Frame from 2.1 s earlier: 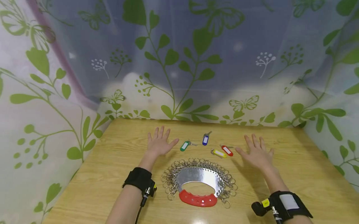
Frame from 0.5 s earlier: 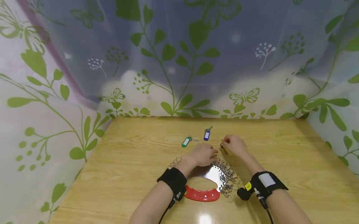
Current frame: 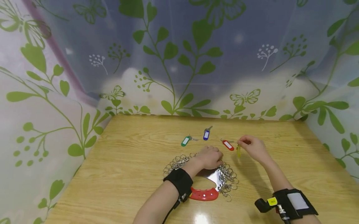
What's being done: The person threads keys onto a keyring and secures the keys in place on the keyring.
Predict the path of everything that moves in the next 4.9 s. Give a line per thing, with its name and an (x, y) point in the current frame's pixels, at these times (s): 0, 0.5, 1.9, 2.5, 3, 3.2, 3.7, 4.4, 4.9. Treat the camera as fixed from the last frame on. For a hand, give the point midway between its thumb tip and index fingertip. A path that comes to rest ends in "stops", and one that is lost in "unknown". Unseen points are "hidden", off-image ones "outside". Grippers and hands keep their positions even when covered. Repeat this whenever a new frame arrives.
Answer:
key with yellow tag: (238, 151) (242, 151) (245, 153) (243, 154) (241, 155) (240, 156) stops
left hand: (219, 160) (220, 160) (219, 154) (216, 156) (217, 154) (216, 154) (217, 151) (218, 156) (216, 153)
right hand: (235, 141) (240, 142) (243, 144) (241, 146) (240, 147) (239, 147) (236, 148) stops

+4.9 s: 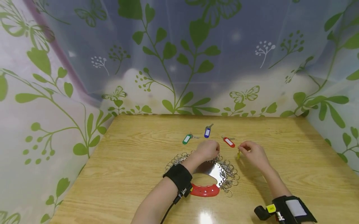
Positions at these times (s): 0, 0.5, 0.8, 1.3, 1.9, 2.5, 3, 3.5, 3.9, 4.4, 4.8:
key with yellow tag: (238, 154) (236, 155) (233, 156) (233, 156) (228, 157) (230, 161) (226, 161) (223, 160) (223, 161) (221, 161) (224, 158)
right hand: (236, 146) (234, 146) (231, 148) (230, 147) (226, 147) (222, 152) (221, 151) (220, 148) (221, 150) (220, 150) (223, 148)

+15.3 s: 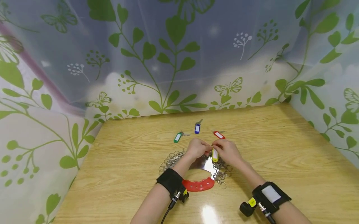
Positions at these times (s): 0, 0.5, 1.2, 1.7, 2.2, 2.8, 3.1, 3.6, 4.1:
key with yellow tag: (215, 156) (218, 157) (219, 156) (222, 157) (224, 158) (224, 158) (227, 154) (227, 150) (228, 151)
left hand: (210, 146) (212, 148) (213, 149) (214, 148) (216, 150) (219, 149) (219, 149) (209, 146) (211, 148)
right hand: (211, 144) (212, 146) (213, 144) (214, 146) (217, 146) (219, 147) (222, 146) (228, 145) (227, 143)

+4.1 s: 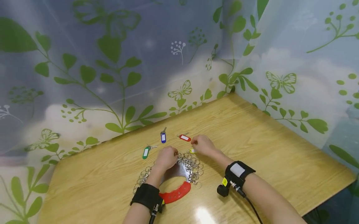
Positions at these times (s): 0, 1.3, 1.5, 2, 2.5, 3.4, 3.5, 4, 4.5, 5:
key with yellow tag: (194, 150) (186, 147) stops
key with red tag: (185, 138) hidden hidden (183, 135) (184, 138) (189, 147) (189, 147) (186, 149) (183, 149) (182, 150)
left hand: (179, 153) (174, 151) (175, 150) (175, 149) (175, 150) (174, 149) (175, 149) (174, 148) (172, 151) (170, 151)
right hand: (192, 143) (181, 137) (182, 136) (180, 133) (181, 132) (181, 139) (181, 141) (180, 144) (178, 146) (176, 147)

